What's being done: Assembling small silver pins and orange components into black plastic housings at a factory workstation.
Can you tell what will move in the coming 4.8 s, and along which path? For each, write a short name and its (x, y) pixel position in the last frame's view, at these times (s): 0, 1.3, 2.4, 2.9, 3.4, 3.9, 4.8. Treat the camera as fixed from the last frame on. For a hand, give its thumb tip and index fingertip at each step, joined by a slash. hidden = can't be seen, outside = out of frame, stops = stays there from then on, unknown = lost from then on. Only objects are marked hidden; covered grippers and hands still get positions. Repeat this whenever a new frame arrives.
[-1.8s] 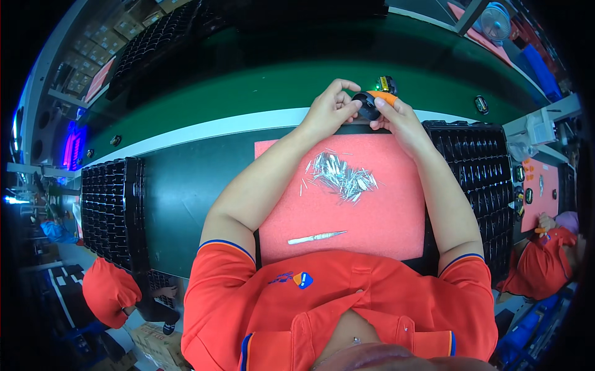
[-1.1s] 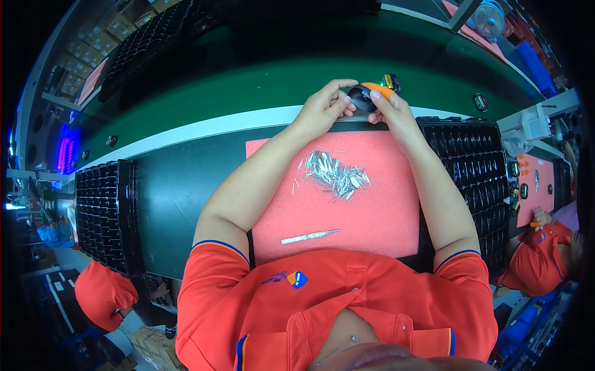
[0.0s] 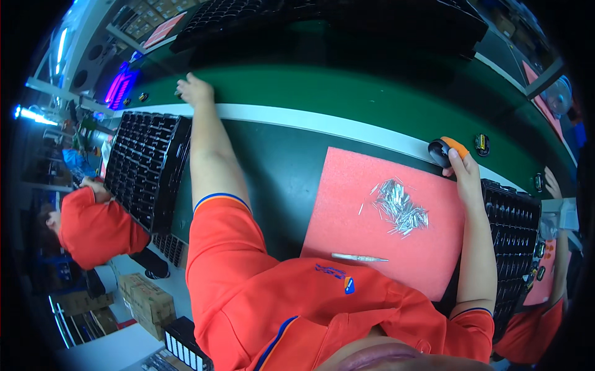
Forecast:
dark rounded plastic shell: (440, 153) (466, 145) (464, 144) (467, 148) (463, 149) (449, 131) (464, 137)
black base with yellow battery: (178, 92) (471, 153) (471, 158) (468, 157) (463, 155) (450, 134) (459, 136)
left hand: (199, 79)/(190, 73) (422, 122)/(429, 121) (434, 140)/(435, 132) (435, 142)/(434, 131) (434, 140)/(433, 127) (421, 120)/(410, 96) (402, 100)/(399, 87)
right hand: (454, 148)/(445, 141) (452, 146)/(452, 134) (447, 148)/(456, 136) (444, 151)/(460, 139) (443, 149)/(450, 139) stops

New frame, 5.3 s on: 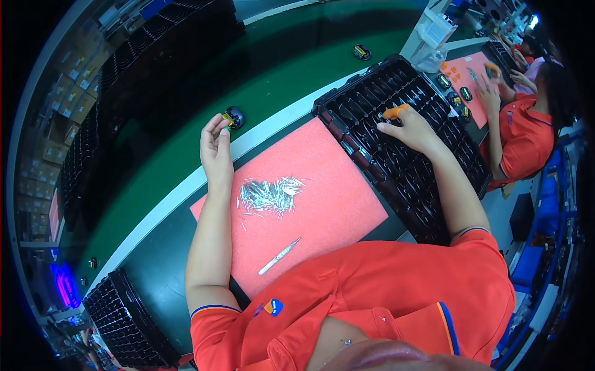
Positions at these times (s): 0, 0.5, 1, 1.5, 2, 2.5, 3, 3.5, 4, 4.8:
dark rounded plastic shell: (387, 119) (351, 105) (242, 132) (247, 132) (256, 127) (258, 124) (247, 124) (242, 117) (241, 121) (240, 124)
black base with yellow battery: (93, 262) (93, 262) (93, 262) (93, 262) (93, 262) (95, 235) (99, 215) (212, 146) (226, 141) (231, 136)
left hand: (224, 128)/(219, 115) (229, 129)/(227, 117) (248, 133)/(244, 118) (249, 132)/(244, 120) (180, 133)/(173, 124) (99, 242)/(90, 243) (105, 210)/(100, 213) (227, 127)/(230, 120) (241, 128)/(244, 122) (240, 129)/(240, 119)
right hand: (380, 125)/(390, 115) (354, 121)/(361, 98) (261, 138)/(250, 109) (261, 116)/(256, 117) (270, 110)/(265, 108) (274, 111)/(268, 106) (268, 116)/(260, 109) (261, 115)/(255, 101) (261, 122)/(257, 105) (259, 125)/(260, 113)

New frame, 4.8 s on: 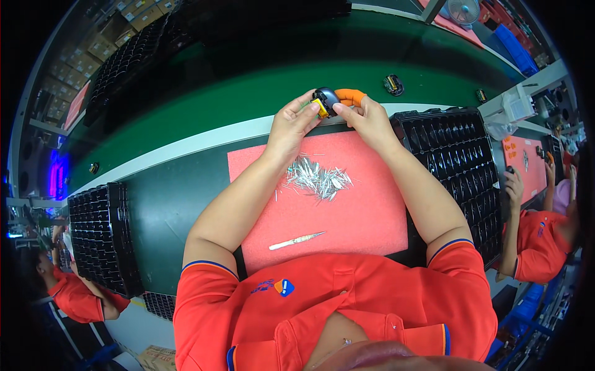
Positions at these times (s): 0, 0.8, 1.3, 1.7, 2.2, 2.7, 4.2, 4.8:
dark rounded plastic shell: (326, 98) (291, 89) (308, 91) stops
black base with yellow battery: (320, 107) (286, 93) (301, 91) stops
dark rounded plastic shell: hidden hidden hidden hidden (439, 167) (420, 135) (321, 116) (317, 107)
black base with yellow battery: (94, 168) (94, 168) (94, 168) (94, 168) (94, 168) (94, 168) (94, 168) (159, 107)
left hand: (317, 102)/(318, 92) (285, 89)/(273, 76) (273, 86)/(265, 76) (268, 84)/(263, 75) (274, 88)/(272, 75) (297, 98)/(299, 85) (133, 122)/(131, 120) (156, 103)/(154, 107)
right hand: (335, 108)/(339, 96) (333, 113)/(330, 110) (330, 122)/(328, 114) (342, 119)/(341, 106) (427, 168)/(439, 161) (412, 153)/(428, 134) (338, 108)/(331, 101) (327, 104)/(320, 95)

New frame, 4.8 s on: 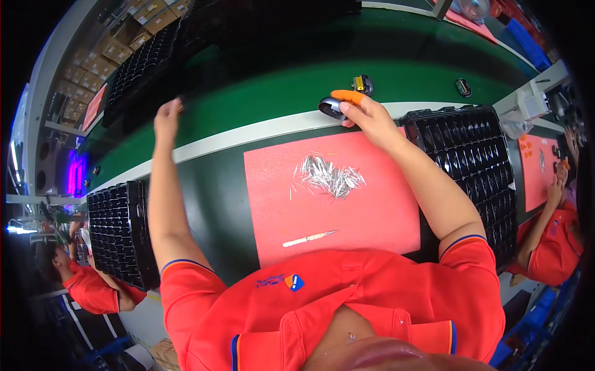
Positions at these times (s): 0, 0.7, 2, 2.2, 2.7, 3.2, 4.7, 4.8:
dark rounded plastic shell: (332, 108) (339, 92) (315, 91) (312, 94) (331, 91) stops
black base with yellow battery: (179, 106) (329, 102) (310, 95) (307, 96) (324, 93) stops
left hand: (176, 102)/(175, 105) (328, 101)/(331, 94) (312, 95)/(296, 77) (301, 94)/(286, 77) (295, 88)/(286, 74) (310, 96)/(306, 76) (333, 105)/(337, 94) (331, 106)/(337, 95)
right hand: (343, 104)/(337, 95) (353, 102)/(354, 86) (351, 100)/(347, 96) (348, 104)/(343, 98) (378, 110)/(376, 96) (435, 180)/(444, 178) (349, 104)/(344, 101) (346, 105)/(343, 100)

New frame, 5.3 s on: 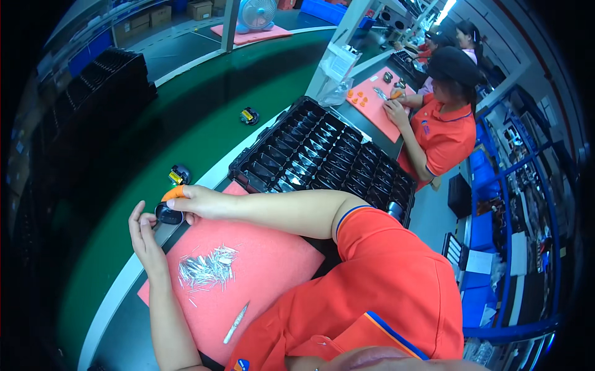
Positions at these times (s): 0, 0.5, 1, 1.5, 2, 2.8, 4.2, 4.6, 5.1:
dark rounded plastic shell: (169, 213) (171, 217) (171, 221) (172, 223) (172, 224) (172, 226) (171, 227) (169, 231) (174, 221)
right hand: (169, 202)/(165, 201) (168, 205)/(165, 211) (168, 210)/(168, 217) (169, 213)/(168, 220) (168, 214)/(168, 220) (168, 214)/(169, 221) (167, 217)/(167, 223) (165, 221)/(164, 227) (170, 212)/(174, 216)

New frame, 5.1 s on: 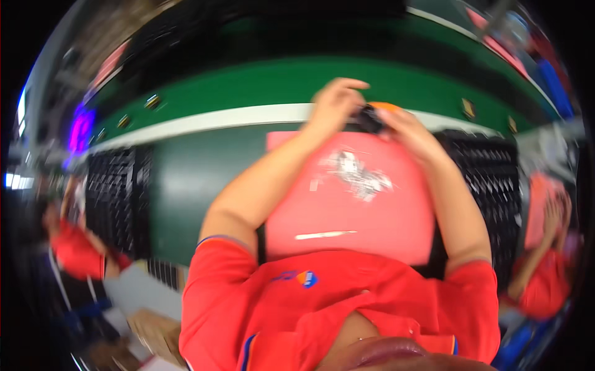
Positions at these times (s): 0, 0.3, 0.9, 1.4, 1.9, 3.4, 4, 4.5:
dark rounded plastic shell: (368, 119) (371, 122) (364, 120) (372, 109) (376, 97) (379, 99) (371, 101) (327, 85)
black base with yellow battery: (153, 101) (153, 101) (154, 109) (331, 76) (367, 101) (369, 105) (369, 106) (333, 85)
left hand: (351, 98)/(360, 87) (341, 88)/(349, 80) (155, 108)/(151, 101) (311, 73)/(317, 71) (360, 100)/(358, 92) (366, 105)/(360, 97) (363, 102)/(361, 92) (323, 83)/(313, 66)
right hand: (376, 110)/(369, 115) (381, 113)/(374, 117) (375, 111)/(366, 114) (383, 105)/(376, 103) (382, 107)/(384, 89) (378, 114)/(391, 94) (376, 112)/(381, 96) (369, 119)/(372, 101)

